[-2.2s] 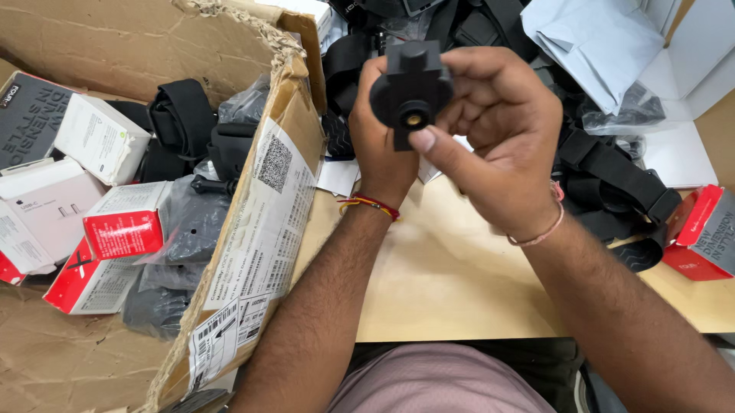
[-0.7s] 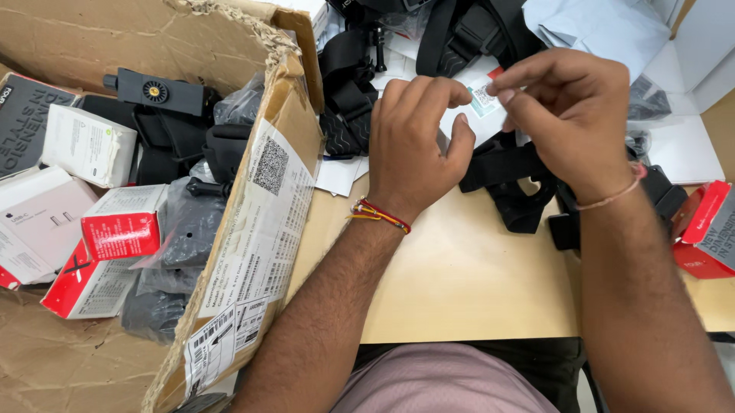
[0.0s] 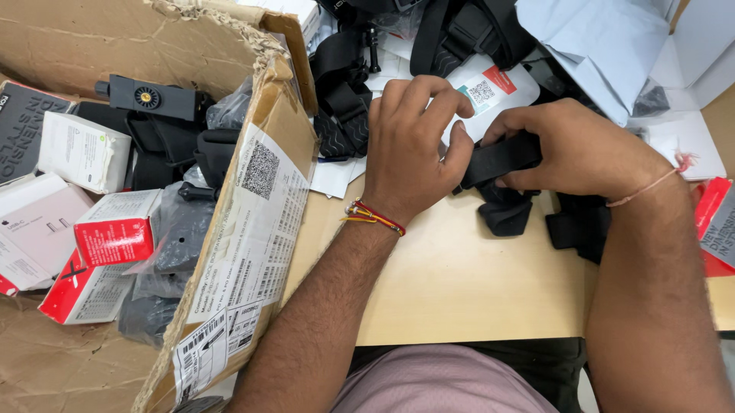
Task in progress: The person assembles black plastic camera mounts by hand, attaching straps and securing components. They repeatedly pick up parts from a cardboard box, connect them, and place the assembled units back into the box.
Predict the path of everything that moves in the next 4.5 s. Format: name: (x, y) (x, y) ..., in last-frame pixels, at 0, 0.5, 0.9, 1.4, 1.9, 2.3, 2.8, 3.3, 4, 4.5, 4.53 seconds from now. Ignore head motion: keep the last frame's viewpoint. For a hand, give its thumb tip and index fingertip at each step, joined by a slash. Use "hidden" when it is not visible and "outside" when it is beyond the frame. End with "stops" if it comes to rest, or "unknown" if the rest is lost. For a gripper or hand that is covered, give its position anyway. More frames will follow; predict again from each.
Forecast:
black strap camera mount: (505, 174) (513, 112) (469, 85) (479, 89) (485, 94) (466, 97) (470, 112) (526, 76) (508, 86) (494, 97) (495, 97)
left hand: (457, 127)/(465, 113) (480, 131)/(468, 79) (440, 79)/(440, 58) (451, 91)/(449, 61) (444, 87)/(438, 64) (443, 82)/(429, 54) (432, 80)/(435, 51) (445, 83)/(418, 56) (461, 104)/(453, 93) (443, 122)/(452, 93) (444, 116)/(452, 95)
right hand: (502, 186)/(499, 141) (563, 64)/(514, 84) (498, 116)/(498, 54) (489, 107)/(507, 80) (513, 84)/(511, 52) (476, 117)/(483, 83) (468, 125)/(480, 78) (530, 92)/(530, 53) (506, 99)/(501, 74) (483, 108)/(487, 66) (482, 109)/(485, 67)

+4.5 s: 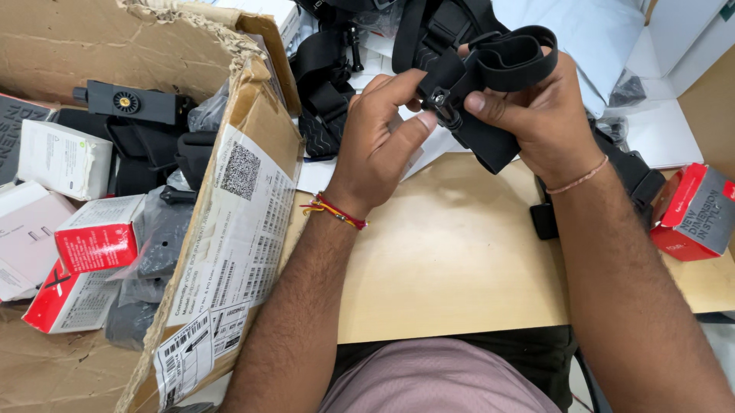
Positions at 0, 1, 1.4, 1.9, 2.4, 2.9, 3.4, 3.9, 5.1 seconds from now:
black strap camera mount: (478, 92) (449, 73) (442, 54) (466, 66) (473, 81) (477, 114) (463, 71) (457, 61) (487, 104)
left hand: (429, 112)/(437, 90) (433, 86)/(430, 75) (411, 72)/(413, 61) (456, 110)/(455, 75) (466, 119)/(465, 84) (470, 128)/(461, 47) (462, 101)/(435, 84) (446, 96)/(431, 55) (461, 131)/(458, 111)
right hand: (468, 104)/(470, 62) (471, 99)/(483, 37) (494, 67)/(498, 68) (501, 62)/(476, 57) (515, 67)/(486, 44) (493, 77)/(475, 62) (495, 78)/(464, 86) (471, 97)/(481, 37) (511, 75)/(504, 83)

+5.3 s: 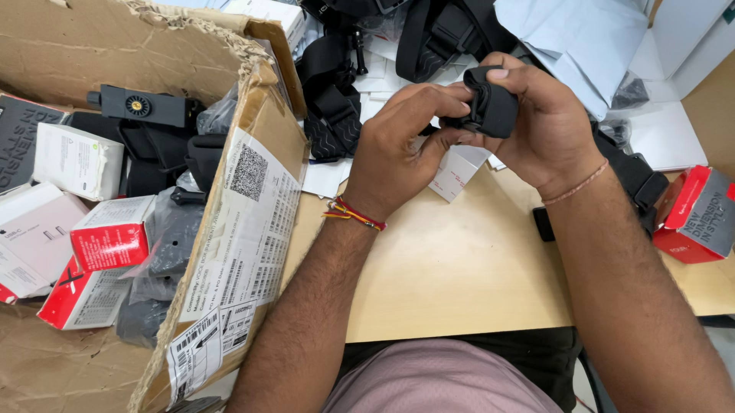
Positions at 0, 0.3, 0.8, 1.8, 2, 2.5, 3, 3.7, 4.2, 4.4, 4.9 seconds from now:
black strap camera mount: (485, 106) (484, 115) (485, 116) (458, 90) (467, 85) (243, 57) (197, 109) (181, 115) (195, 99) stops
left hand: (459, 131)/(459, 111) (463, 137)/(462, 112) (479, 137)/(457, 106) (452, 110)/(413, 83) (428, 91)/(413, 76) (405, 96)/(395, 87) (413, 81)/(404, 86) (415, 105)/(405, 91) (392, 78)/(386, 85) (386, 79)/(371, 64) (418, 35)/outside
right hand: (503, 72)/(484, 77) (494, 82)/(484, 60) (496, 65)/(489, 79) (460, 109)/(471, 43) (474, 108)/(487, 49) (257, 84)/outside (211, 76)/(194, 55) (200, 83)/(170, 90) (410, 78)/(395, 65) (425, 108)/(417, 95) (427, 117)/(427, 113)

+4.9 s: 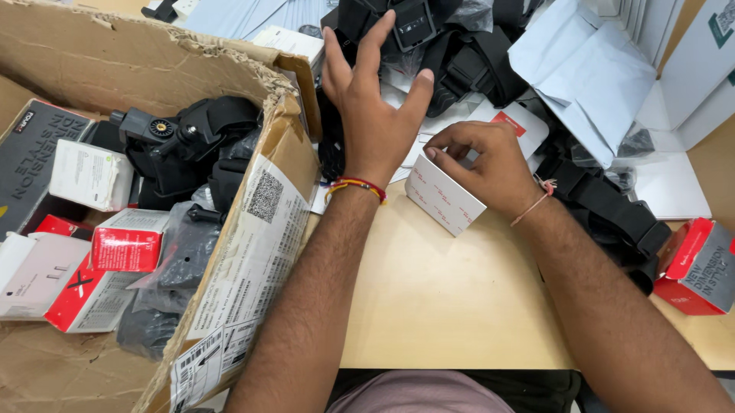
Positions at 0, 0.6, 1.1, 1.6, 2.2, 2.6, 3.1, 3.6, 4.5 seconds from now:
black strap camera mount: (377, 23) (405, 36) (432, 75) (467, 90) (452, 93) (465, 94) (434, 110) (430, 118) (461, 113)
left hand: (424, 80)/(390, 24) (423, 69)/(360, 31) (406, 76)/(410, 79) (446, 116)/(419, 84) (415, 116)/(405, 97) (407, 114)/(402, 92) (399, 95)/(390, 77) (421, 107)/(411, 88) (433, 111)/(441, 101)
right hand: (430, 153)/(430, 149) (430, 156)/(429, 153) (433, 156)/(474, 73) (480, 102)/(492, 86) (484, 105)/(501, 92) (504, 92)/(519, 85) (482, 136)/(466, 126) (472, 126)/(461, 122) (468, 106)/(493, 74)

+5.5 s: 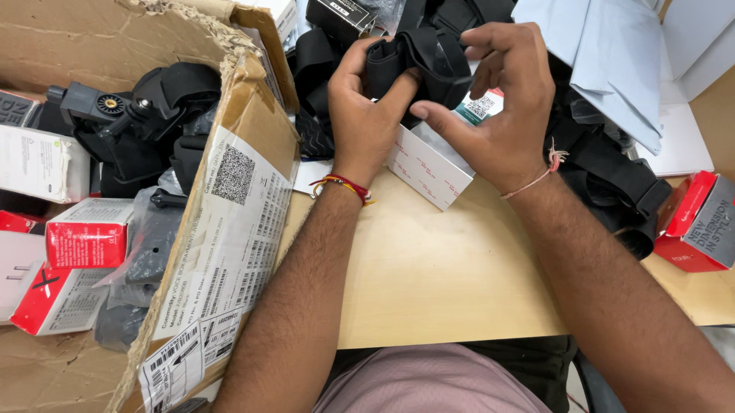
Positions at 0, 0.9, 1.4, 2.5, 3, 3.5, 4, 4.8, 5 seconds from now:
black strap camera mount: (417, 67) (417, 61) (424, 56) (436, 72) (433, 66) (440, 71) (440, 66) (414, 57) (427, 71)
left hand: (416, 71)/(404, 49) (413, 71)/(400, 54) (421, 74)/(408, 60) (423, 82)/(412, 72) (412, 71)/(399, 60) (421, 75)/(410, 62) (427, 80)/(416, 65) (409, 60)/(402, 48) (421, 70)/(416, 58)
right hand: (418, 106)/(474, 41) (448, 91)/(443, 46) (431, 86)/(456, 31) (475, 53)/(480, 48) (474, 64)/(489, 22) (497, 31)/(490, 42) (466, 57)/(486, 24) (417, 102)/(450, 78) (430, 81)/(453, 54)

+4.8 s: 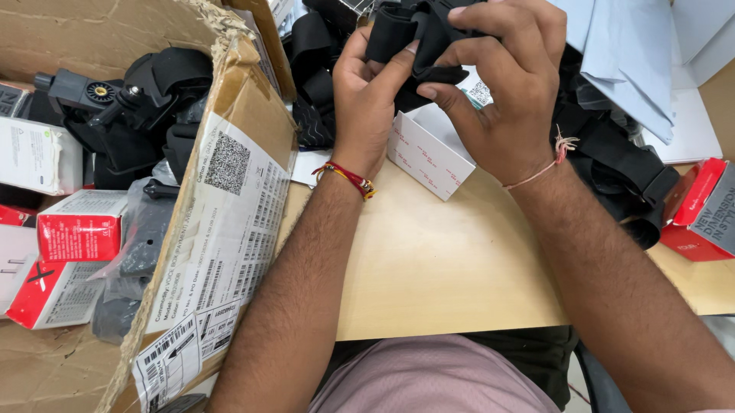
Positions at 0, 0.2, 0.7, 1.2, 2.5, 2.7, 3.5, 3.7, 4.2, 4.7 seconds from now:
black strap camera mount: (416, 44) (429, 58) (431, 57) (393, 45) (404, 42) (417, 52) (438, 58) (438, 57) (451, 47) (442, 42)
left hand: (411, 47)/(403, 34) (423, 57)/(417, 45) (432, 56)/(426, 38) (389, 28)/(382, 18) (404, 37)/(374, 20) (426, 52)/(397, 28) (429, 51)/(426, 31) (428, 47)/(420, 29) (434, 56)/(429, 34) (432, 47)/(428, 19)
right hand: (419, 90)/(453, 65) (432, 68)/(456, 39) (429, 70)/(465, 16) (421, 115)/(433, 72) (429, 96)/(451, 76) (428, 91)/(458, 69) (441, 83)/(447, 44) (440, 75)/(447, 43) (443, 65)/(460, 36) (446, 70)/(455, 14)

